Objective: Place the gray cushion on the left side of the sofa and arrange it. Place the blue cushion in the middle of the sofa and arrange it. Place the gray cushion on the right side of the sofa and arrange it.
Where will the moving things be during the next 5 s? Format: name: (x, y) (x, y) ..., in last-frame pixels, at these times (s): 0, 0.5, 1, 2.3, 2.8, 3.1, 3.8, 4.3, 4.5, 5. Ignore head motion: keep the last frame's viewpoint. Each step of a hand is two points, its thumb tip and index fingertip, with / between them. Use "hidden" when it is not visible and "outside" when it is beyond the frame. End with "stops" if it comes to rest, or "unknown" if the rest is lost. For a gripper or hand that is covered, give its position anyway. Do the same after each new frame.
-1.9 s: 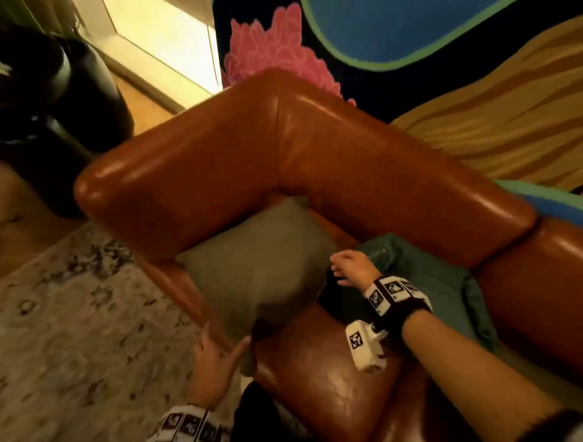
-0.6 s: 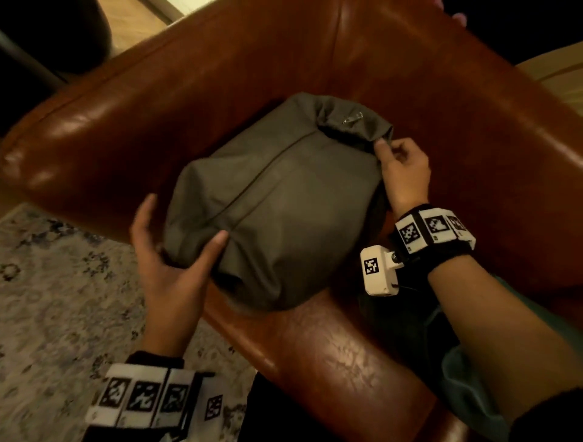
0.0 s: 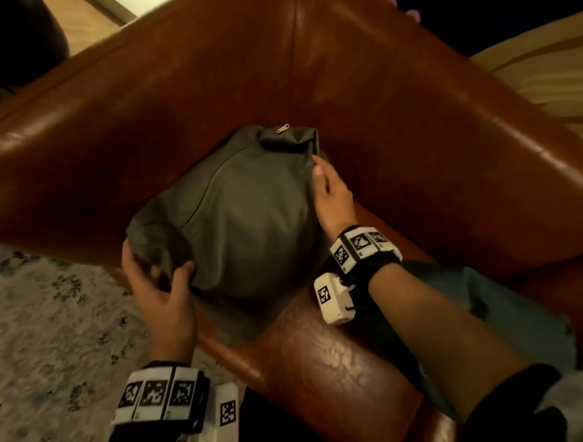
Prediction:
blue-green cushion: (474, 328) (474, 328) (465, 352) (412, 258) (407, 262) stops
gray cushion: hidden outside outside outside outside outside outside outside outside (581, 350)
left hand: (186, 262)/(136, 235) (290, 217)/(266, 174) (452, 345)/(411, 294) (456, 261)/(420, 219) outside/(581, 407) outside/(544, 419) outside outside outside outside
right hand: (317, 169)/(314, 155) (456, 216)/(445, 209) (544, 386)/(569, 388) (570, 328)/(565, 317) outside outside outside outside outside outside

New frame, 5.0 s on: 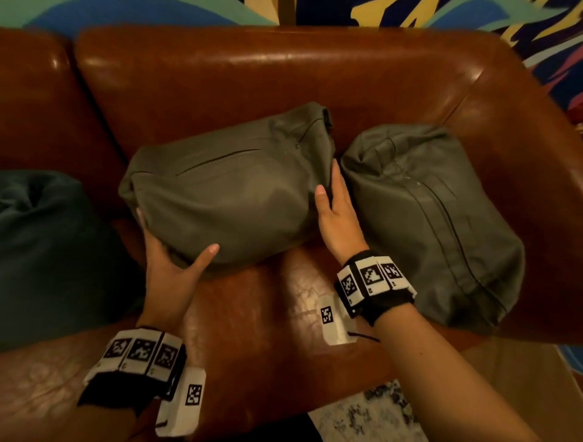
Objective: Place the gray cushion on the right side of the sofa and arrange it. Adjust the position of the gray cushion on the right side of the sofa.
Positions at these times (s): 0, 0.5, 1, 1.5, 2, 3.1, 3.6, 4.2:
gray cushion: (232, 190) (214, 197) (214, 197) (214, 197) (214, 197) (230, 194) (268, 198) (257, 199)
gray cushion: (433, 223) (437, 224) (501, 246) (496, 261) (475, 238) (451, 234) stops
left hand: (219, 243)/(155, 202) (340, 247)/(333, 194) (420, 237)/(413, 187) (430, 280)/(386, 243) (435, 272)/(411, 236) (199, 257)/(106, 234) (215, 205)/(167, 189) (212, 183)/(149, 150)
right hand: (317, 187)/(334, 160) (469, 293)/(513, 289) (582, 276)/(562, 278) outside/(574, 300) (564, 297)/outside (328, 167)/(329, 166) (335, 163)/(344, 171) (365, 175)/(361, 178)

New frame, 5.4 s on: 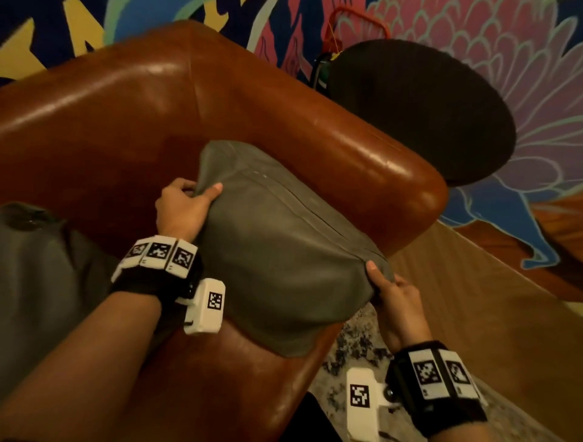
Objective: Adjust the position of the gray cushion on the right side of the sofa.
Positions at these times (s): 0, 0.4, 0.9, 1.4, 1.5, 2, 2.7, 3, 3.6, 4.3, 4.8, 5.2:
gray cushion: (282, 248) (275, 244) (264, 233) (276, 237) (267, 238) (265, 224) (270, 225) (267, 233) (266, 225) (273, 242) (275, 245) (276, 240)
left hand: (217, 180)/(196, 183) (227, 141)/(209, 156) (194, 147)/(200, 155) (215, 158)/(195, 133) (212, 175)/(207, 148) (223, 188)/(222, 161) (241, 184)/(248, 163) (214, 154)/(199, 129) (177, 122)/(180, 132) (183, 145)/(193, 163) (192, 146)/(179, 167) (214, 142)/(207, 155)
right hand: (364, 263)/(363, 263) (357, 248)/(354, 246) (359, 249)/(350, 254) (359, 243)/(383, 255) (363, 239)/(392, 225) (301, 220)/(314, 195) (253, 199)/(263, 173) (344, 231)/(366, 211) (399, 254)/(401, 261) (386, 256)/(370, 257) (381, 255)/(378, 269) (373, 241)/(379, 249)

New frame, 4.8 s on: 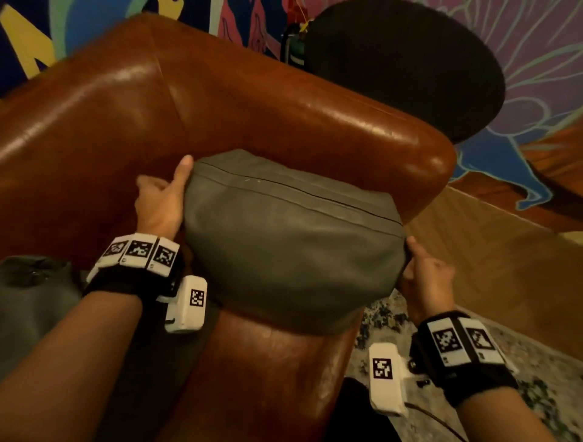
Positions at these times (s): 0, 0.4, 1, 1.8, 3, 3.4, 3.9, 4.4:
left hand: (187, 156)/(176, 181) (209, 148)/(205, 163) (229, 153)/(207, 161) (204, 170)/(205, 175) (196, 160)/(209, 173) (250, 141)/(221, 161) (249, 153)/(211, 153) (222, 123)/(216, 139)
right hand: (405, 232)/(401, 245) (396, 220)/(403, 227) (384, 198)/(387, 209) (382, 235)/(370, 244) (407, 213)/(386, 238) (373, 187)/(378, 204) (369, 182)/(376, 197) (382, 191)/(374, 204)

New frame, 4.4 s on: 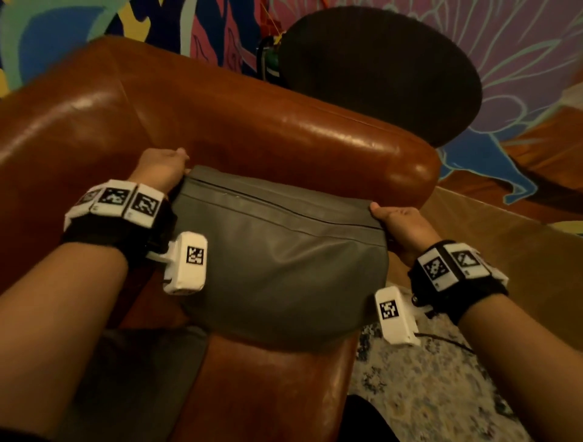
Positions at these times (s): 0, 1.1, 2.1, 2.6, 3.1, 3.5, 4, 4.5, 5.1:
gray cushion: (282, 257) (273, 267) (284, 269) (281, 269) (284, 264) (280, 264) (276, 265) (271, 265) (277, 262)
left hand: (193, 146)/(190, 162) (195, 187)/(198, 211) (206, 192)/(197, 212) (180, 202)/(184, 237) (166, 209)/(183, 236) (220, 235)/(212, 204) (250, 236)/(247, 206) (224, 260)/(216, 225) (240, 241)/(246, 210)
right hand: (367, 204)/(360, 219) (365, 246)/(353, 264) (369, 234)/(357, 255) (374, 238)/(362, 258) (373, 245)/(360, 262) (232, 242)/(235, 210) (261, 243)/(265, 209) (282, 269)/(291, 231) (252, 273)/(255, 240)

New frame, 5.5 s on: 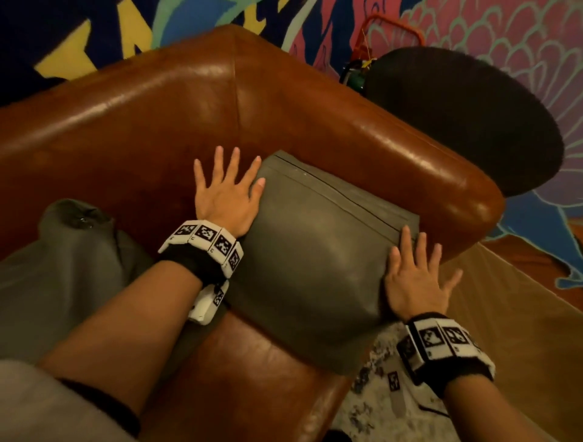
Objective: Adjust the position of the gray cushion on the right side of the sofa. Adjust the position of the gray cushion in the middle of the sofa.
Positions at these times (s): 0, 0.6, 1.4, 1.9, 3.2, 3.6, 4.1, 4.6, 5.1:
gray cushion: (77, 292) (77, 292) (136, 302) (114, 312) (142, 311) (143, 306) (138, 312) (134, 314) (121, 318)
left hand: (261, 181)/(257, 156) outside outside outside outside outside outside outside outside
right hand: (393, 250)/(405, 228) (218, 301)/(223, 302) (33, 217)/(74, 210) outside/(29, 258) outside (73, 237)/(105, 208) (75, 229)/(118, 207) (56, 271)/(94, 269) (56, 256)/(106, 254)

